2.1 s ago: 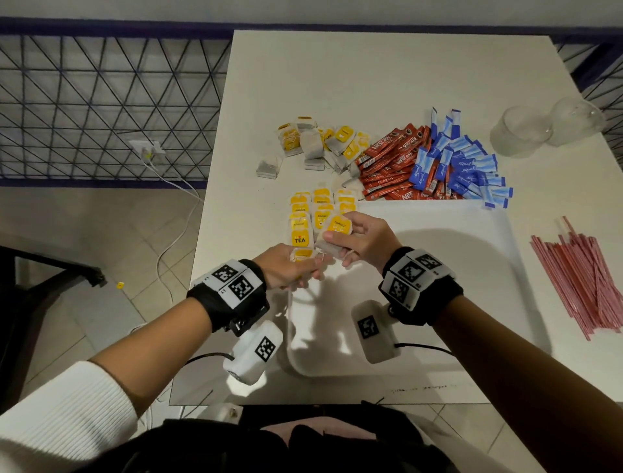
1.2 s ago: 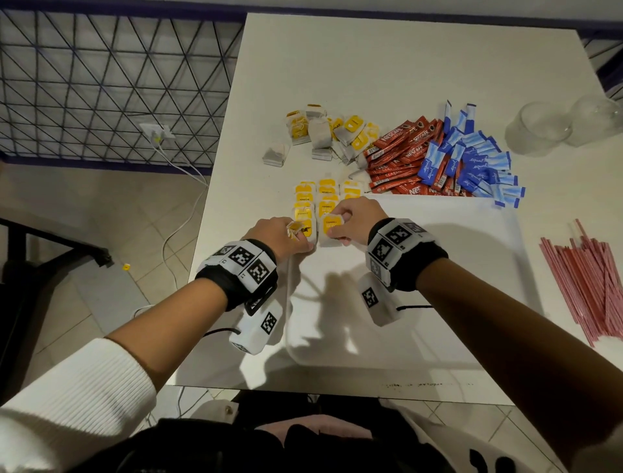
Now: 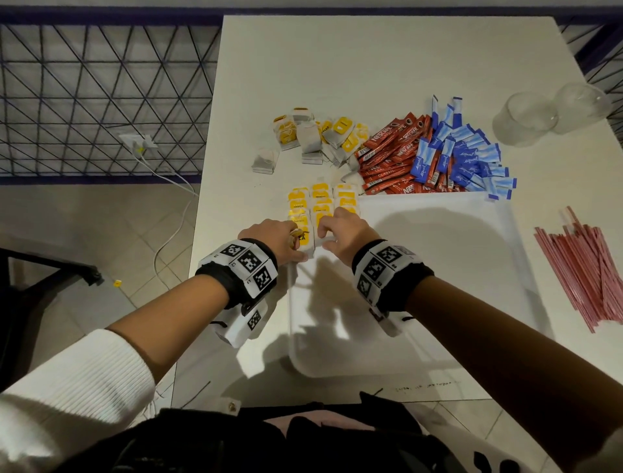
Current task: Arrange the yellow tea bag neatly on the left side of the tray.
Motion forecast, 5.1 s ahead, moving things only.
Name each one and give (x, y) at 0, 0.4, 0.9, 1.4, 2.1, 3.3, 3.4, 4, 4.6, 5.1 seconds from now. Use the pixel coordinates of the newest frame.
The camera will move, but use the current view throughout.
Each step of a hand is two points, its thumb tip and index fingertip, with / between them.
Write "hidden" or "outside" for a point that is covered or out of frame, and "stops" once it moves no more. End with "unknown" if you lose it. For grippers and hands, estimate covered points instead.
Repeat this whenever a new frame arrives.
yellow-tagged tea bag: hidden (312, 232) (345, 221) (376, 219) (372, 229) (358, 228) (361, 227) (357, 225) (351, 220) (351, 220)
left hand: (308, 255)/(293, 232) (322, 252)/(329, 242) (358, 244)/(354, 227) (342, 210)/(347, 222) (348, 229)/(343, 245) (351, 243)/(339, 228) (353, 245)/(346, 225) (340, 236)/(319, 216) (315, 228)/(311, 222) (325, 224)/(324, 211)
right hand: (324, 239)/(320, 234) (318, 234)/(319, 223) (331, 220)/(338, 210) (351, 214)/(361, 208) (352, 226)/(358, 218) (344, 226)/(350, 220) (346, 224)/(355, 216) (345, 240)/(346, 225) (345, 222)/(351, 209) (323, 220)/(330, 212)

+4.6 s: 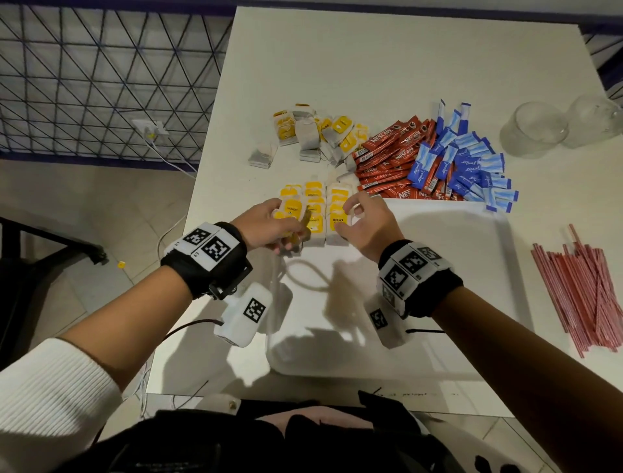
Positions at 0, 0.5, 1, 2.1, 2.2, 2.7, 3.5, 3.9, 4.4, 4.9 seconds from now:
yellow-tagged tea bag: hidden (303, 209) hidden (307, 228) (310, 232) (303, 220) (312, 239) (310, 238) (312, 236) (315, 233)
yellow-tagged tea bag: hidden hidden hidden (279, 217) (282, 221) (274, 217) (273, 229) (279, 236) (278, 234) (283, 220)
left hand: (302, 226)/(298, 220) (311, 223)/(311, 210) (314, 198)/(308, 202) (302, 226)/(296, 230) (307, 232)/(302, 228) (303, 221)/(296, 219) (293, 238)/(283, 237) (292, 253)/(274, 234) (290, 251)/(273, 237) (305, 238)/(290, 233)
right hand: (334, 223)/(342, 209) (309, 219)/(316, 211) (298, 214)/(299, 206) (322, 202)/(319, 204) (319, 205)/(316, 207) (310, 243)/(305, 247) (312, 242)/(323, 248) (309, 248)/(319, 247) (310, 247)/(310, 248) (293, 242)/(301, 232)

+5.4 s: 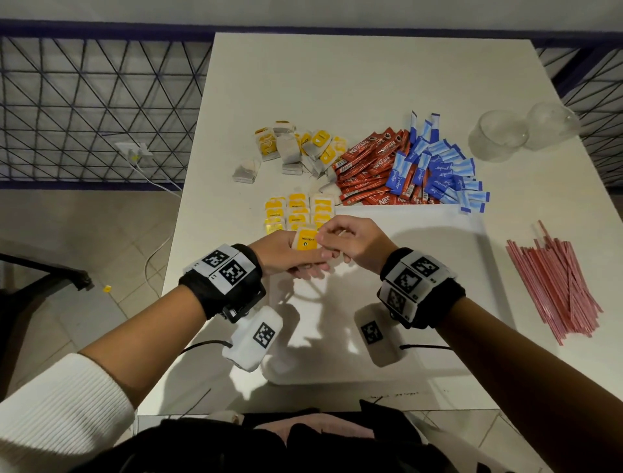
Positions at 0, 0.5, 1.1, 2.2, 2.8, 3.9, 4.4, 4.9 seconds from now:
yellow-tagged tea bag: (307, 242) (325, 254) (325, 243) (318, 234) stops
yellow-tagged tea bag: hidden hidden hidden hidden (300, 135) (275, 246) (269, 254) (275, 249)
left hand: (330, 254)/(329, 263) (312, 261)/(311, 260) (307, 265)/(293, 249) (261, 147)/(253, 127) (264, 143)/(254, 142) (265, 240)/(263, 248) (263, 237)/(262, 244) (261, 231)/(262, 241)
right hand: (316, 237)/(317, 239) (327, 241)/(332, 245) (323, 230)/(334, 227) (305, 139)/(318, 123) (286, 134)/(288, 120) (268, 241)/(290, 249) (261, 257)/(269, 260) (267, 251)/(274, 254)

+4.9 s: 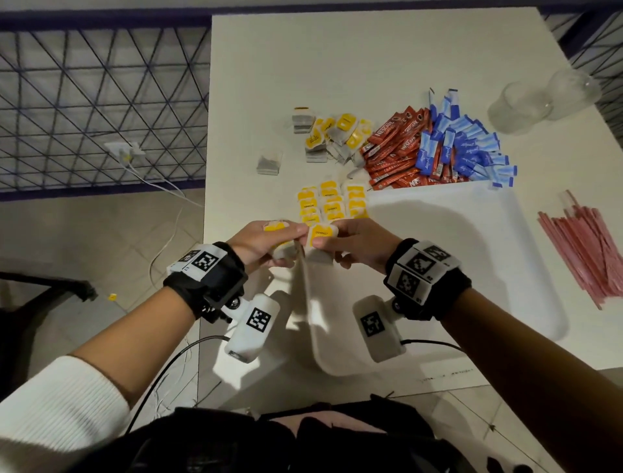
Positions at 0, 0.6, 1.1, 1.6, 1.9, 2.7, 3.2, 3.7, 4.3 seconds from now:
yellow-tagged tea bag: (279, 237) (278, 237) (281, 236) (291, 260) (291, 254) (287, 237) (287, 225) (297, 247) (340, 237)
left hand: (304, 223)/(307, 234) (301, 230)/(306, 234) (308, 237)/(309, 242) (317, 261)/(314, 277) (316, 256)/(307, 272) (307, 243)/(293, 239) (305, 228)/(296, 231) (305, 194)/(317, 233) (336, 227)/(338, 232)
right hand: (312, 243)/(321, 246) (307, 247)/(328, 252) (310, 250)/(336, 255) (310, 248)/(332, 243) (310, 249)/(333, 245) (323, 262)/(320, 255) (316, 245)/(318, 241) (302, 254)/(315, 238) (334, 239)/(355, 245)

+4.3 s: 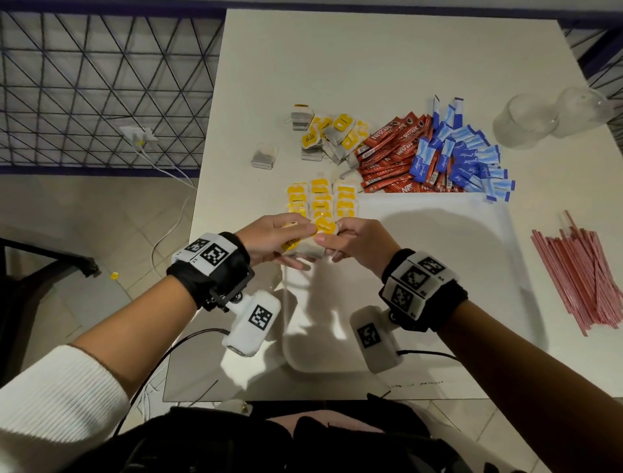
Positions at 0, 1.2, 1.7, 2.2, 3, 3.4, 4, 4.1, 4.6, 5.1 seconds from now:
yellow-tagged tea bag: hidden hidden hidden hidden hidden (295, 254) (324, 243) (323, 242) (326, 236) (329, 242)
left hand: (317, 225)/(318, 230) (297, 253)/(284, 244) (302, 248)/(282, 243) (299, 251)/(282, 245) (302, 251)/(283, 245) (309, 186)/(323, 230) (323, 191)/(350, 230) (320, 192)/(348, 225) (311, 200)/(325, 220) (307, 232)/(319, 217)
right hand: (314, 236)/(333, 244) (317, 251)/(334, 233) (319, 243)/(323, 230) (323, 242)/(324, 229) (316, 250)/(314, 249) (307, 244)/(309, 231) (318, 254)/(334, 234) (316, 244)/(334, 232) (325, 234)/(334, 226) (336, 231)/(344, 230)

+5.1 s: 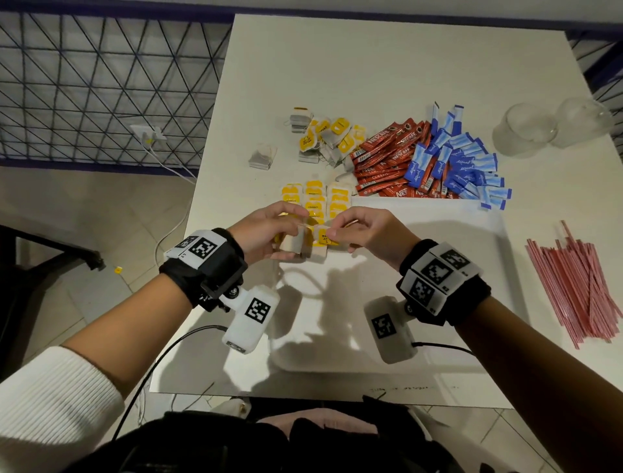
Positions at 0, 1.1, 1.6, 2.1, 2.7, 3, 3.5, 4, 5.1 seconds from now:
yellow-tagged tea bag: (317, 242) (340, 257) (338, 262) (342, 251) (339, 246) (340, 245) (342, 243) hidden hidden
yellow-tagged tea bag: (291, 240) hidden hidden hidden hidden hidden hidden (290, 251) (288, 259)
left hand: (297, 232)/(308, 217) (324, 238)/(327, 237) (327, 265)/(337, 263) (324, 273)/(329, 273) (313, 258)/(300, 250) (323, 254)/(310, 245) (337, 231)/(313, 243) (288, 193)/(311, 233) (285, 260)/(287, 250)
right hand: (324, 232)/(331, 230) (336, 252)/(337, 236) (340, 251)/(342, 244) (333, 240)/(340, 238) (335, 269)/(346, 252) (332, 255)/(337, 248) (332, 248)/(339, 240) (295, 250)/(298, 248) (293, 251)/(293, 241)

